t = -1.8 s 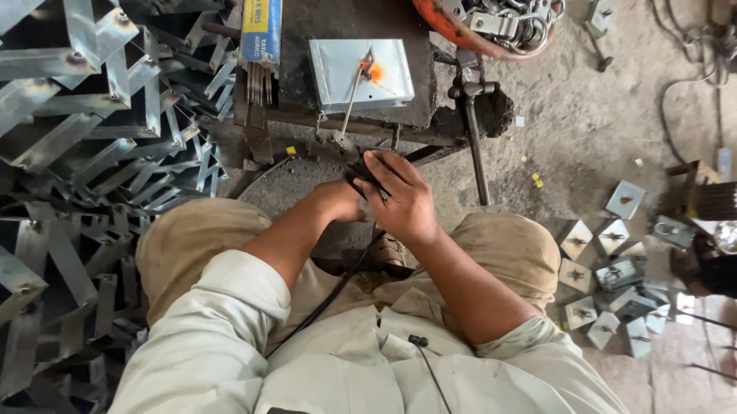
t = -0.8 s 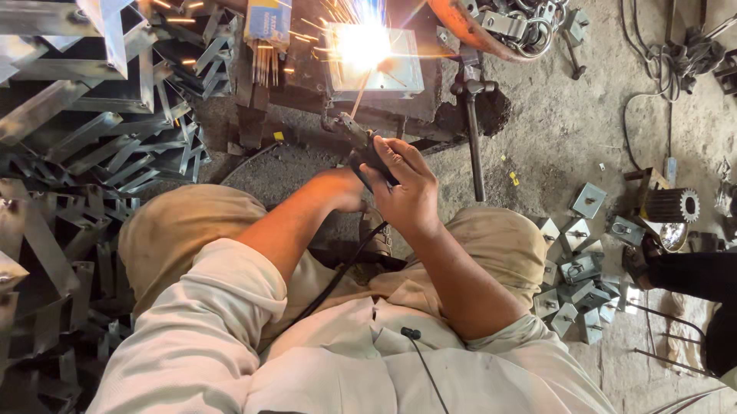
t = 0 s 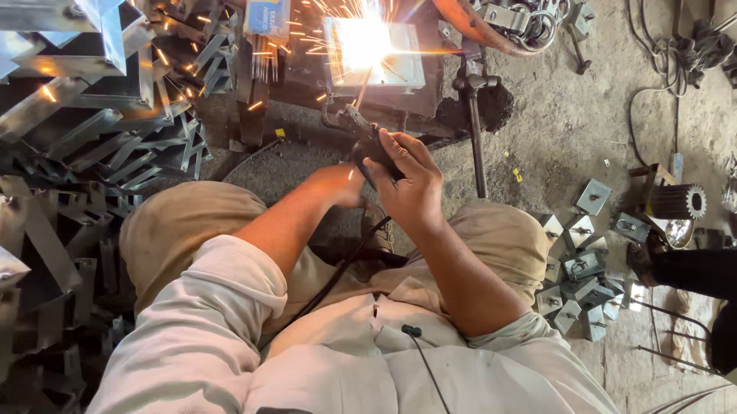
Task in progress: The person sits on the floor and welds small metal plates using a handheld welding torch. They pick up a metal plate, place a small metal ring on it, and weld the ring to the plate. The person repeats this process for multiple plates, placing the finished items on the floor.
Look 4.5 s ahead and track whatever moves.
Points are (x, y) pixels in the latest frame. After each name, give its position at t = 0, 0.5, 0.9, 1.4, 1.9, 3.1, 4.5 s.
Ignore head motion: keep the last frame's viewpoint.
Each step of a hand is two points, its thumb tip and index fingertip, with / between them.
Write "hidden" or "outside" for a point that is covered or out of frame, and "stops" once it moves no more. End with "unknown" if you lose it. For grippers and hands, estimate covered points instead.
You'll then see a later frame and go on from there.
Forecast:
black welding electrode holder with cable: (371, 143) (376, 162) (375, 156) (376, 152) (372, 150) (483, 270) hidden
left hand: (368, 210)/(364, 184) (367, 208)/(359, 184) (363, 209)/(357, 182) (362, 207)/(357, 183) (359, 208)/(359, 182) (445, 140)/(462, 79) (148, 166)/(113, 126)
right hand: (369, 162)/(381, 130) (378, 172)/(388, 144) (376, 170)/(388, 141) (379, 167)/(391, 140) (382, 167)/(393, 139) (488, 276)/(482, 274) (523, 151)/(518, 165)

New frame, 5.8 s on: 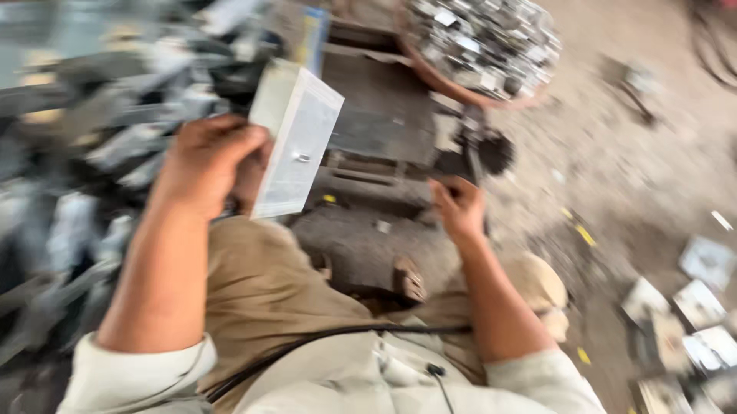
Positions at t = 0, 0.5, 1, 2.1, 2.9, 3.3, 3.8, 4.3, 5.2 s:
galvanized rectangular metal plate: (295, 143) (377, 142) (382, 148) (382, 148) (382, 148) (382, 148) (382, 148) (391, 101) (378, 122)
small metal ring with tab: hidden hidden hidden (383, 138) (388, 140) (385, 135) (385, 144) (382, 132) (376, 110)
ball-peen hammer with metal handle: (473, 161) (473, 161) (473, 161) (482, 151) (619, 144) (417, 155) (408, 175) (478, 141) (478, 145)
left hand: (261, 137)/(265, 145) (400, 152)/(388, 157) (515, 112)/(516, 67) (387, 116)/(383, 121) (392, 124)/(391, 119) (392, 124)/(392, 119) (383, 130)/(381, 121) (388, 111)/(383, 111) (380, 111)/(373, 102)
right hand: (434, 183)/(434, 190) (434, 197)/(443, 209) (426, 195)/(433, 202) (465, 177)/(489, 157) (600, 179)/(608, 155) (428, 197)/(436, 179) (428, 210)/(433, 198) (493, 185)/(496, 160) (572, 295)/(574, 307)

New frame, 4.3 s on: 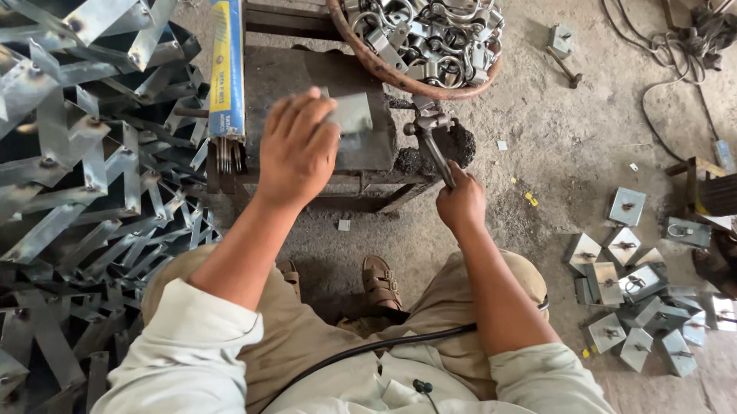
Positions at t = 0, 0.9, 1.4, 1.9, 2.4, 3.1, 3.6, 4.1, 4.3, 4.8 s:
black welding electrode holder with cable: hidden (532, 299) (617, 216) (431, 179) (408, 179) (401, 179) (400, 177) (398, 177) (400, 175) (429, 166)
galvanized rectangular metal plate: (339, 117) (323, 130) (325, 128) (321, 131) stops
small metal ring with tab: (328, 141) (320, 117) (324, 118) (320, 119) (321, 116) hidden hidden hidden hidden (318, 122)
ball-peen hammer with metal handle: (436, 152) (432, 166) stops
left hand: (337, 128)/(331, 130) (323, 117)/(314, 108) (314, 111)/(315, 106) (311, 115)/(310, 110) (312, 113)/(311, 108) (308, 113)/(308, 107) (304, 114)/(305, 108) (300, 120)/(303, 111) (299, 119)/(302, 113) (300, 115)/(292, 105)
right hand: (450, 189)/(451, 161) (527, 282)/(528, 290) (623, 242)/(615, 215) (409, 185)/(432, 169) (384, 190)/(409, 162) (380, 190)/(403, 163) (379, 189)/(399, 163) (376, 191)/(396, 164) (377, 189)/(396, 163) (402, 180)/(425, 157)

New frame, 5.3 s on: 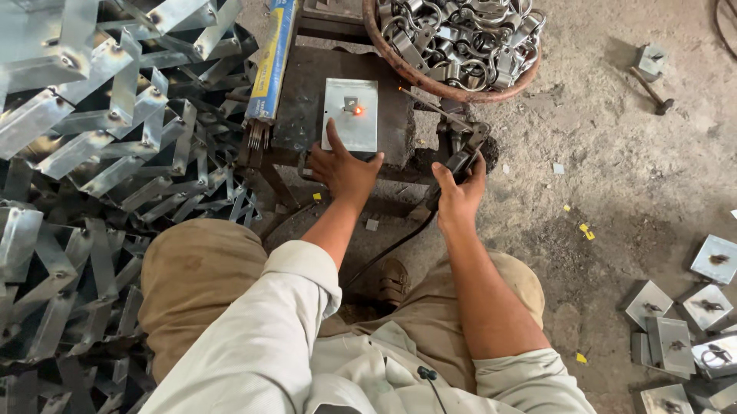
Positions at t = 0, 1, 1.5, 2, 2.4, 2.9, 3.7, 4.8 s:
black welding electrode holder with cable: (462, 161) (474, 179) (440, 167) (438, 169) (438, 166) (438, 166) (454, 163) (386, 198)
galvanized rectangular metal plate: (350, 116) (365, 139) (361, 135) (364, 132) (364, 128) (365, 128) (367, 127) (382, 130)
left hand: (380, 157)/(328, 122) (334, 170)/(330, 105) (322, 167)/(319, 107) (326, 164)/(322, 106) (325, 161)/(321, 101) (324, 162)/(320, 102) (335, 160)/(332, 93) (418, 269)/(436, 256)
right hand: (439, 166)/(466, 147) (455, 178)/(469, 168) (421, 180)/(447, 159) (419, 175)/(435, 157) (418, 173)/(437, 155) (417, 176)/(438, 157) (431, 167)/(444, 154) (360, 207)/(370, 171)

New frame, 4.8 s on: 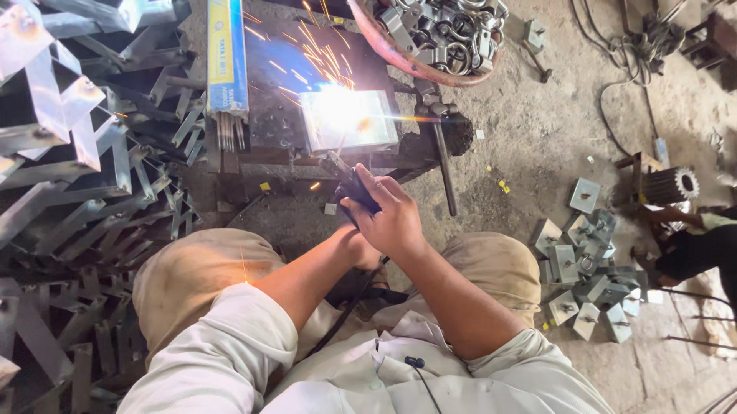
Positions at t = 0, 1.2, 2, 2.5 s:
black welding electrode holder with cable: (355, 190) (360, 185) (516, 166) (514, 305)
left hand: (382, 257)/(395, 241) (379, 259)/(391, 245) (361, 199)/(352, 179) unknown
right hand: (345, 204)/(358, 165) (347, 199)/(357, 161) (543, 163)/(517, 157) (525, 303)/(504, 298)

